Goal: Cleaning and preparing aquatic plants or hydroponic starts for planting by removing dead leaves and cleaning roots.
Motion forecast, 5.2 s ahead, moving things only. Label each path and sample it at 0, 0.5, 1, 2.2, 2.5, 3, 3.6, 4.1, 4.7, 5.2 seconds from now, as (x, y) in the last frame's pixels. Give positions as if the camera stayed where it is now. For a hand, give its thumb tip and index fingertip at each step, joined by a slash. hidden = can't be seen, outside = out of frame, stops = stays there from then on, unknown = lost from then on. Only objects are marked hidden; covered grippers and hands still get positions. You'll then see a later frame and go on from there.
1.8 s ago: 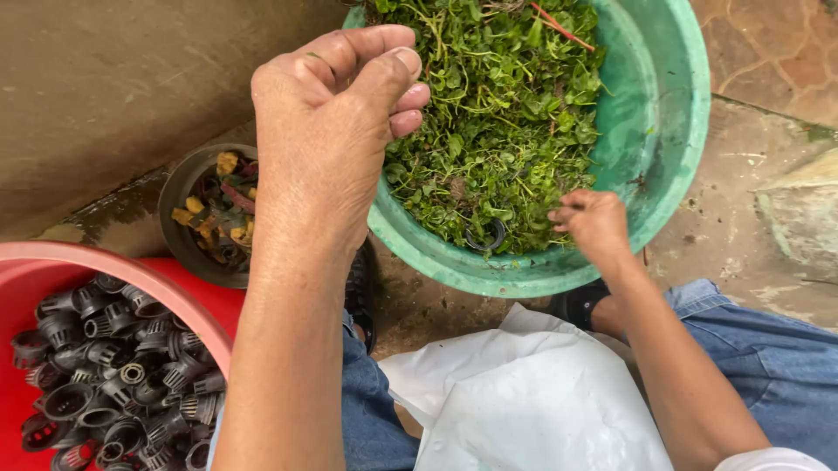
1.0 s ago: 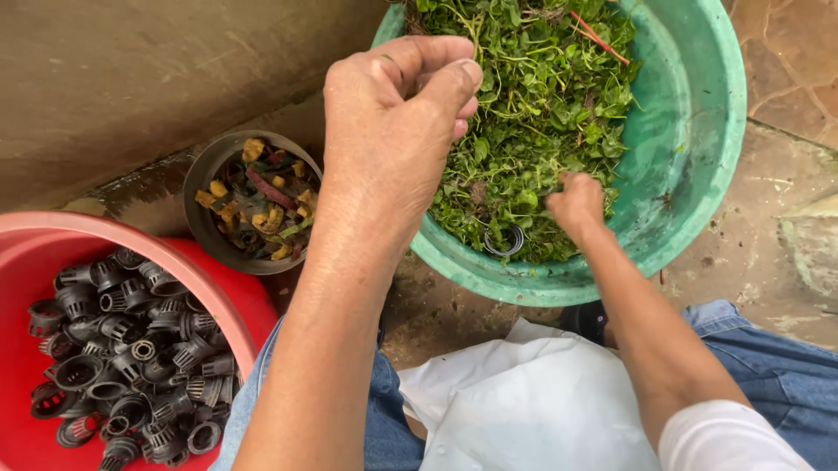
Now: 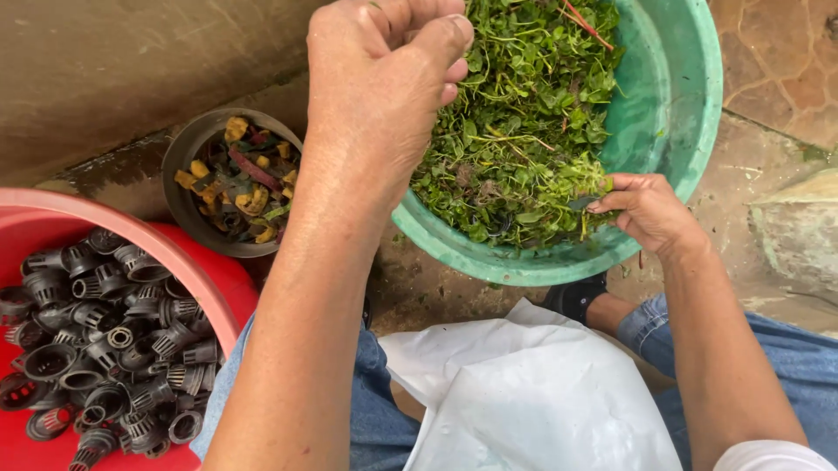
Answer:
bunch of leafy green stems: hidden hidden (558, 169) (620, 161) (603, 160) (580, 156) (619, 154) (541, 1) hidden hidden
left hand: (462, 22)/(471, 22) (461, 30)/(472, 29) (474, 31)/(477, 21) (557, 155)/(566, 96) (578, 162)/(559, 157) (561, 146)/(558, 151) (442, 21)/(453, 21) (461, 55)/(464, 50) (436, 61)/(433, 19) (471, 90)/(474, 66)
right hand: (600, 199)/(593, 187) (551, 162)/(553, 155) (559, 162)/(561, 151) (656, 144)/(585, 114) (633, 151)/(574, 116) (610, 149)/(557, 110) (663, 133)/(609, 107) (590, 12)/(590, 3) (576, 51)/outside (576, 195)/(567, 193)

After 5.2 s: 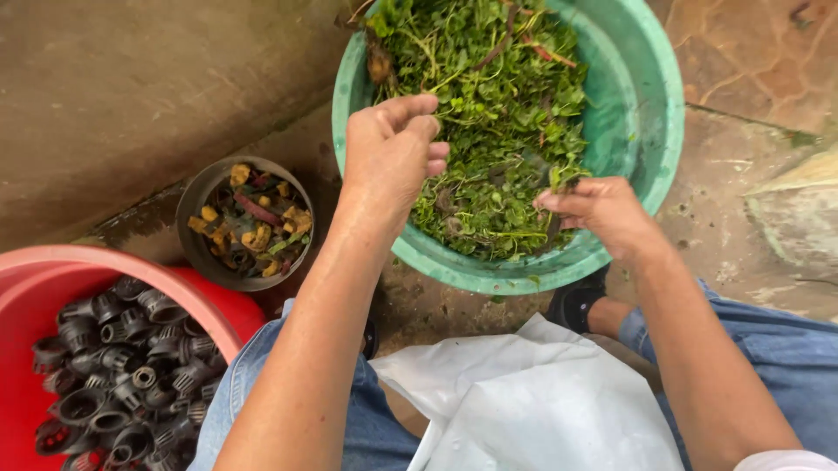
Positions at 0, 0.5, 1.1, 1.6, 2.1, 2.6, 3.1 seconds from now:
small leafy sprig: (563, 181) (574, 160) (649, 120) (601, 191) (596, 150) hidden hidden
dark green wick strip: hidden (605, 117) (716, 72) (572, 162) (457, 111) (477, 103) (449, 95)
muddy grey wick strip: hidden hidden (510, 203) (548, 127) (434, 108) (442, 91) (409, 91)
left hand: (429, 122)/(433, 99) (550, 227)/(539, 183) (505, 214)/(505, 216) (557, 177)/(582, 138) (457, 127)/(464, 108) (473, 120)/(478, 69) (445, 118)/(432, 68)
right hand: (553, 203)/(546, 202) (602, 152)/(584, 144) (687, 104)/(677, 97) (615, 196)/(599, 201) (592, 166)/(579, 166) (595, 45)/(580, 20) (539, 63)/(533, 62)

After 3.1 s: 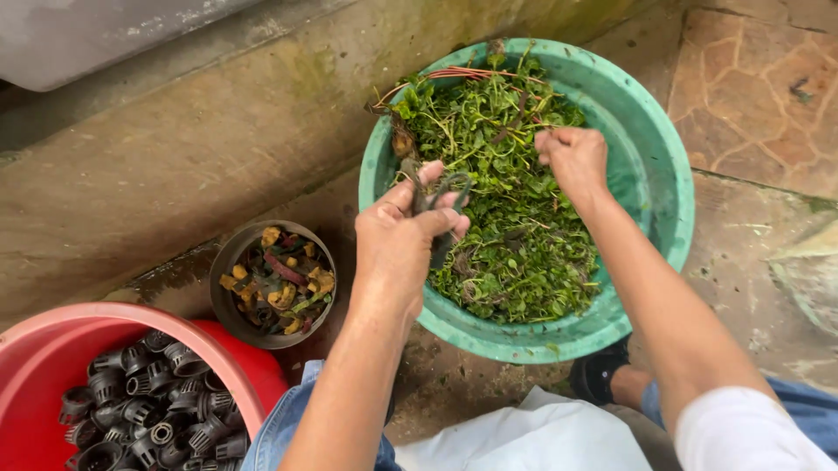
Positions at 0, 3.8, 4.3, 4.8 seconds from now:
dark green wick strip: (456, 194) hidden hidden (537, 204)

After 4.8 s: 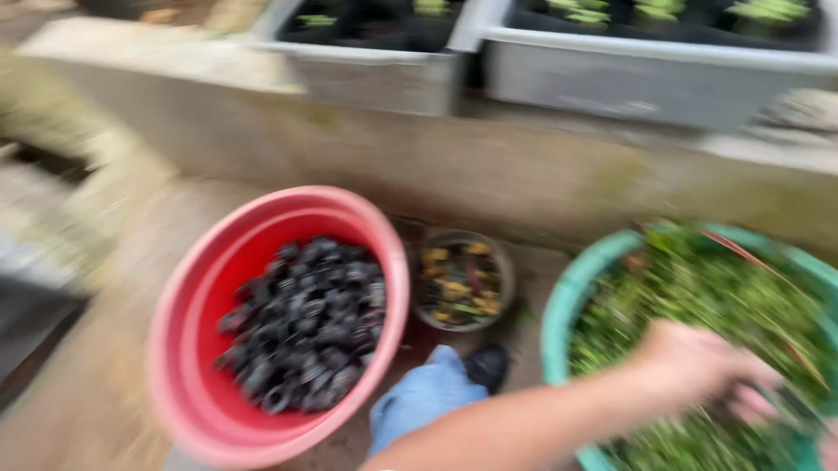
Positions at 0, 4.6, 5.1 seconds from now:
left hand: (762, 374)/(755, 387) (790, 401)/(774, 401) (771, 446)/(762, 416)

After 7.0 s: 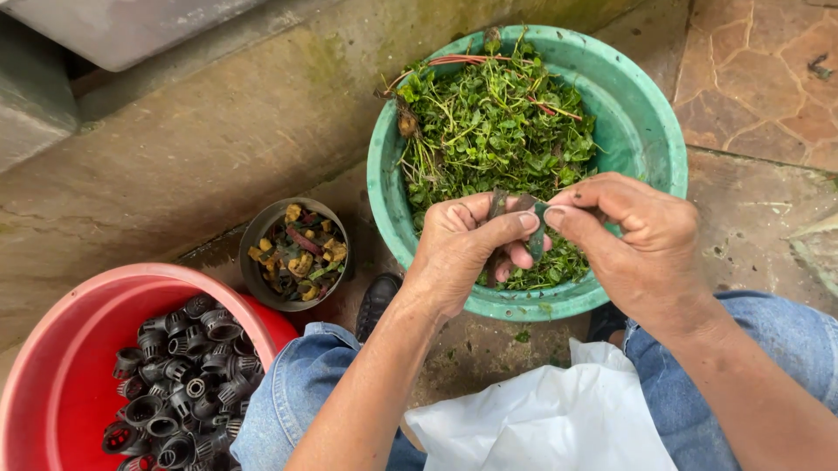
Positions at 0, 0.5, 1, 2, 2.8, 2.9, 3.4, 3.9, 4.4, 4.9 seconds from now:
dark green wick strip: (537, 228) (577, 201) (600, 184) (497, 218) hidden hidden hidden hidden hidden hidden
brown wick strip: hidden hidden hidden hidden hidden hidden (383, 187) (493, 187) (512, 177) (497, 208)
muddy grey wick strip: (496, 209) (505, 222) (475, 224) (454, 186) (285, 181) (292, 183) (334, 189) (444, 192) (474, 192) (465, 204)
left hand: (530, 217)/(536, 223) (545, 247)/(542, 234) (506, 253)/(497, 257) (499, 200)/(492, 176) (316, 192)/(318, 169) (241, 179)/(249, 165) (362, 191)/(366, 184) (469, 206)/(480, 199) (493, 205)/(470, 214) (488, 198)/(501, 204)
right hand: (560, 215)/(562, 207) (621, 164)/(616, 165) (707, 129)/(702, 144) (606, 171)/(595, 165) (361, 183)/(356, 170) (311, 178)/(304, 165) (402, 191)/(393, 179) (518, 178)/(512, 174) (524, 176)/(522, 185) (531, 182)/(519, 184)

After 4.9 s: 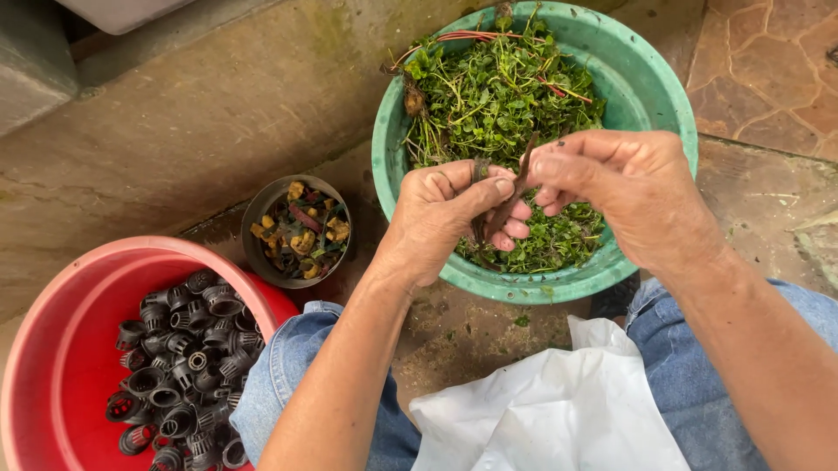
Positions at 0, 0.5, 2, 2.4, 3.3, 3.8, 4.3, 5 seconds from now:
brown wick strip: (513, 191) (588, 134) hidden hidden hidden hidden hidden hidden
dark grey wick strip: hidden hidden (552, 183) (544, 205) (609, 173) (550, 222) hidden hidden
muddy grey wick strip: (479, 186) (482, 201) hidden hidden (516, 213) (492, 198) (496, 192) (535, 227)
left hand: (504, 181)/(517, 187) (511, 199)/(520, 189) (542, 212)/(549, 224) (523, 230)/(554, 214) (513, 191)/(516, 187) (476, 174)/(479, 178) (490, 181)/(483, 176) (529, 217)/(534, 199)
right hand: (552, 164)/(539, 166) (637, 91)/(632, 91) (557, 188)/(550, 184) (570, 178)/(566, 184) (570, 184)/(569, 176) (524, 225)/(526, 223) (514, 230)/(521, 225) (580, 175)/(593, 186)

